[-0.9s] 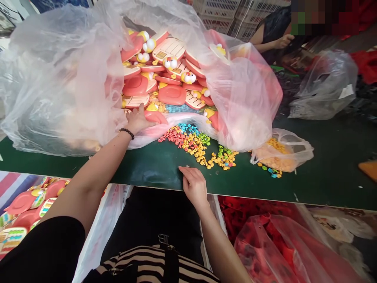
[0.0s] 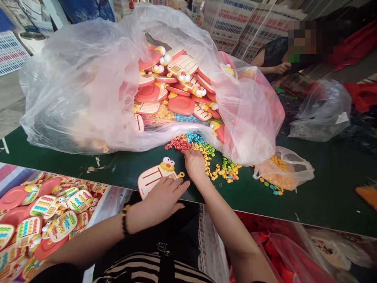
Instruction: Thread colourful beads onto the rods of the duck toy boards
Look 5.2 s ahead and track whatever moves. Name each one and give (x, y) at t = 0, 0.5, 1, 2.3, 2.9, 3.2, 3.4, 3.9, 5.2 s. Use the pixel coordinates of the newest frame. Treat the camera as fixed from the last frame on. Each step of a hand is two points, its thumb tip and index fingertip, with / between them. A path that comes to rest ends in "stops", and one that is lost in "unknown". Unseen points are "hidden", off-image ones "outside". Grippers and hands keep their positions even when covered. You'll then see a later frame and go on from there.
cream and pink duck toy board: (156, 178) (169, 178) (171, 178) (176, 176) stops
left hand: (181, 199)/(187, 182) (176, 194)/(175, 178) (181, 192)/(176, 175) (181, 198)/(176, 170) (180, 195)/(174, 170) (178, 196)/(172, 177) (177, 194)/(170, 180) (173, 192)/(169, 182) (175, 202)/(176, 170)
right hand: (185, 153)/(181, 153) (183, 161)/(178, 159) (183, 171)/(177, 165) (188, 157)/(184, 157) (193, 174)/(190, 170) (185, 159)/(181, 157) (184, 165)/(180, 159) (174, 176)/(172, 168) (189, 154)/(184, 152)

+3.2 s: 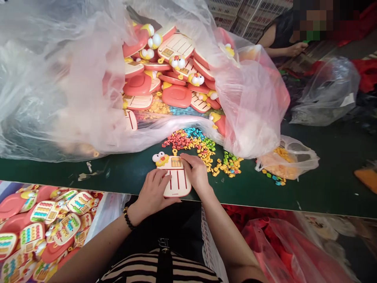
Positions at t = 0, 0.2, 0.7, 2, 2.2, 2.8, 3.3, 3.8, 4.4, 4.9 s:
left hand: (179, 198)/(172, 178) (177, 197)/(170, 182) (174, 194)/(168, 184) (176, 204)/(175, 171) (180, 201)/(176, 170) (175, 196)/(168, 171) (177, 196)/(171, 172) (178, 196)/(172, 166) (170, 188)/(163, 161) (172, 190)/(166, 164)
right hand: (185, 158)/(180, 156) (183, 164)/(179, 158) (173, 177)/(171, 169) (189, 152)/(183, 150) (185, 165)/(180, 161) (172, 179)/(160, 162) (187, 145)/(185, 145) (184, 163)/(182, 154) (166, 181)/(165, 162) (166, 181)/(160, 167)

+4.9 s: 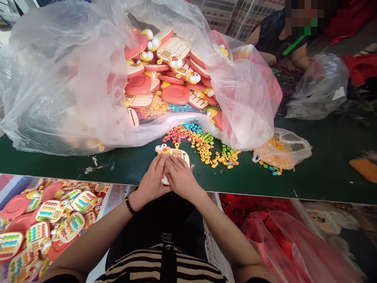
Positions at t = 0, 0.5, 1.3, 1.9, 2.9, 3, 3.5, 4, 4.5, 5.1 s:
left hand: (174, 180)/(168, 155) (180, 186)/(174, 165) (182, 184)/(176, 163) (182, 184)/(176, 164) (174, 179)/(172, 157) (179, 183)/(174, 157) (180, 185)/(179, 168) (179, 182)/(176, 157) (181, 187)/(181, 166) (182, 185)/(181, 167)
right hand: (168, 171)/(162, 159) (189, 148)/(186, 142) (185, 153)/(181, 147) (186, 158)/(180, 150) (175, 171)/(170, 155) (183, 157)/(177, 147) (185, 153)/(180, 148) (178, 168)/(171, 160) (202, 154)/(197, 150) (184, 156)/(183, 148)

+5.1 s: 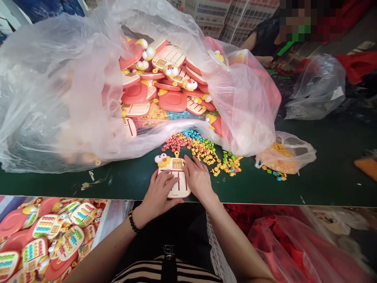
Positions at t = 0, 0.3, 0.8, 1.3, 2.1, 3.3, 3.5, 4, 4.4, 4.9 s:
right hand: (183, 167)/(183, 157) (173, 182)/(168, 169) (193, 162)/(190, 156) (183, 175)/(181, 165) (187, 171)/(183, 161) (186, 163)/(184, 156) (185, 165)/(181, 163) (186, 164)/(184, 162) (185, 168)/(185, 172) (186, 175)/(184, 173)

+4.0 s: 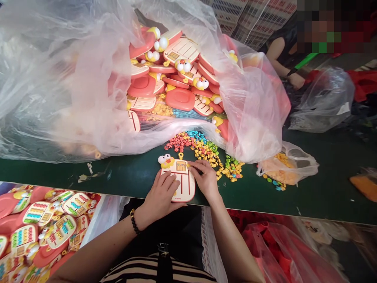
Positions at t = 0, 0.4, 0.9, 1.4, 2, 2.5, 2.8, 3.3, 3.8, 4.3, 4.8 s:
right hand: (190, 165)/(187, 163) (188, 169)/(188, 174) (188, 176)/(186, 174) (186, 169)/(186, 171) (186, 172)/(183, 172) (184, 171)/(177, 169) (185, 171)/(184, 168) (187, 161)/(186, 162) (186, 162)/(184, 163) (208, 165)/(204, 164) (270, 177)/(268, 171)

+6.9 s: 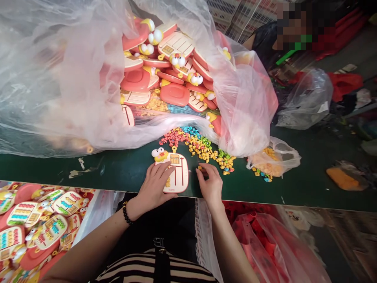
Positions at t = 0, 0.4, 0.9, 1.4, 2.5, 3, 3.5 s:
right hand: (198, 168)/(194, 164) (204, 144)/(201, 140) (200, 139)/(196, 137) (195, 148)/(191, 146) (195, 138)/(190, 138) (184, 153)/(178, 151) (181, 168)/(176, 157)

